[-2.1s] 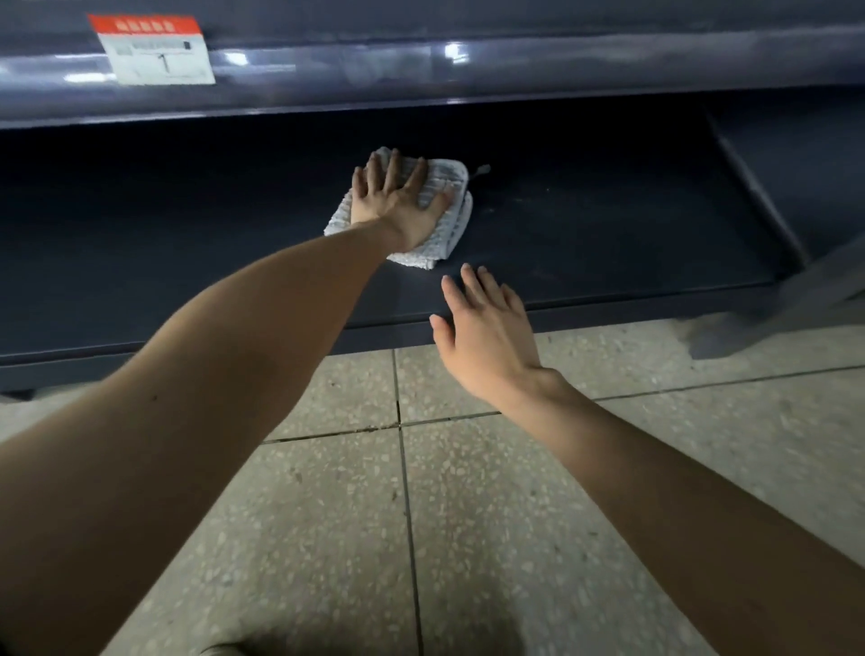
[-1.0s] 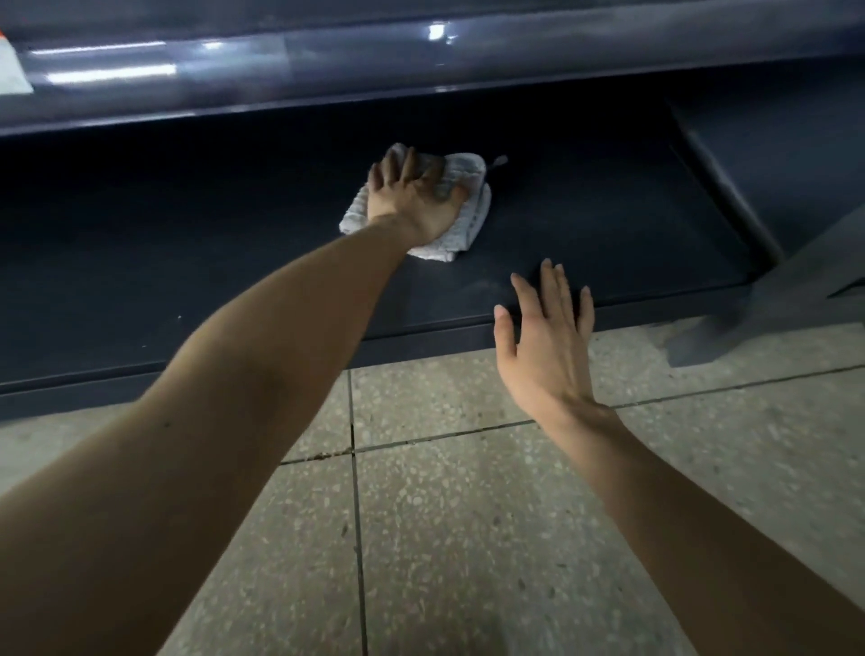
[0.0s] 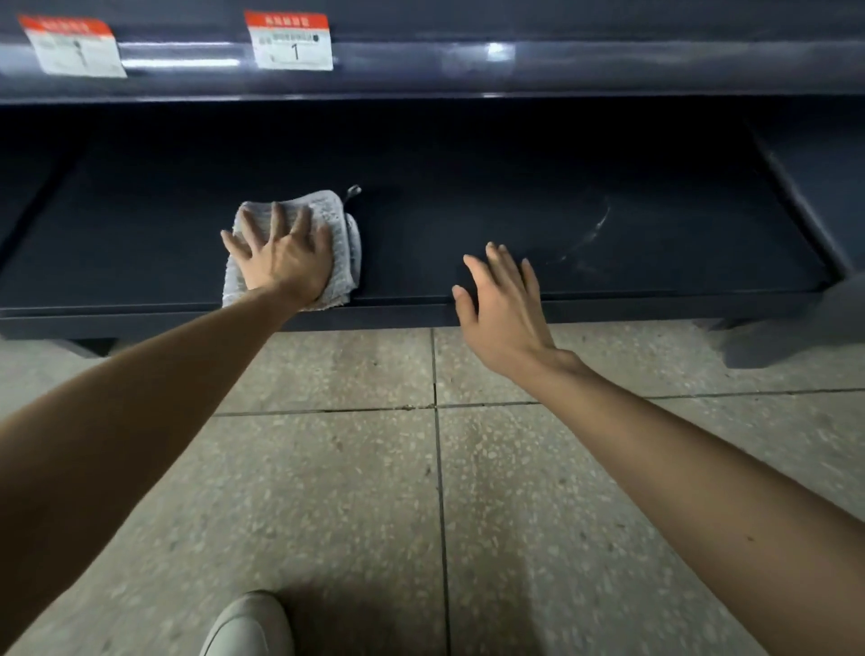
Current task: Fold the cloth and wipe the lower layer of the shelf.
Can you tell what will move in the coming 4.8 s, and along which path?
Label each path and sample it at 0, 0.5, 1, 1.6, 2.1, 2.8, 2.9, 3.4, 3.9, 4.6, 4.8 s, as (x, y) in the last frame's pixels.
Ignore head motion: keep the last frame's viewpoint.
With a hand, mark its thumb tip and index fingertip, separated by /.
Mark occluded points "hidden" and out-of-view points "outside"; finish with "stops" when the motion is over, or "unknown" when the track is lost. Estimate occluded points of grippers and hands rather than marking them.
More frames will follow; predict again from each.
gray striped cleaning cloth: (293, 252) (504, 243) (534, 254) (546, 210) (632, 211) (720, 274) (671, 262) (642, 197) (740, 248) (393, 205) (264, 225)
left hand: (320, 227)/(306, 216) (553, 225)/(513, 198) (573, 232)/(540, 195) (474, 228)/(467, 197) (518, 220)/(501, 199) (557, 270)/(545, 245) (555, 261)/(545, 238) (554, 254)/(539, 242) (550, 264)/(531, 239) (204, 282)/(179, 244) (121, 276)/(111, 248)
right hand: (462, 283)/(472, 251) (619, 289)/(629, 255) (629, 271)/(629, 240) (525, 219)/(530, 193) (623, 225)/(621, 205) (730, 297)/(743, 257) (668, 277)/(677, 243) (625, 201)/(623, 181) (717, 252)/(727, 232) (367, 214)/(378, 187) (234, 237)/(242, 209)

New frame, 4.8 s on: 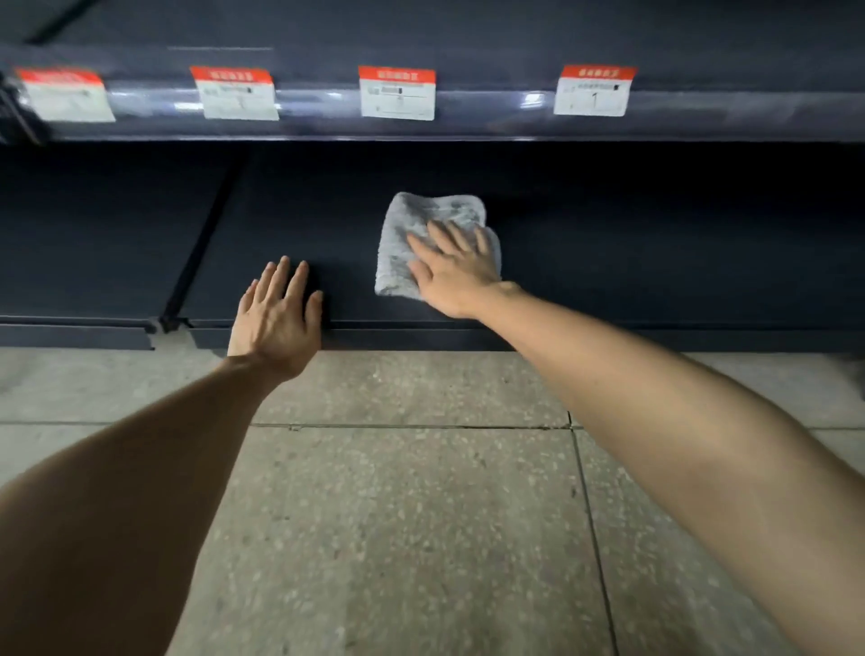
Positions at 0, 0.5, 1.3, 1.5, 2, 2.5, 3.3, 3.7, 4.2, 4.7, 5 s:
gray striped cleaning cloth: (437, 246) (470, 250) (251, 260) (274, 288) (299, 268) (238, 290) (459, 272) (529, 253) (646, 217) (846, 234) outside
left hand: (315, 292)/(297, 265) (257, 300)/(241, 288) (159, 302)/(156, 283) (185, 317)/(170, 302) (159, 322)/(149, 299) (133, 311)/(131, 290) (406, 273)/(404, 251) (490, 256)/(480, 227) (615, 218)/(602, 194) (809, 226)/(794, 204) (862, 259)/(846, 235)
right hand: (414, 258)/(412, 230) (446, 259)/(456, 232) (227, 277)/(225, 247) (251, 306)/(245, 272) (273, 283)/(277, 252) (211, 308)/(205, 275) (451, 280)/(449, 245) (521, 260)/(521, 229) (646, 220)/(645, 198) (839, 238)/(844, 217) outside

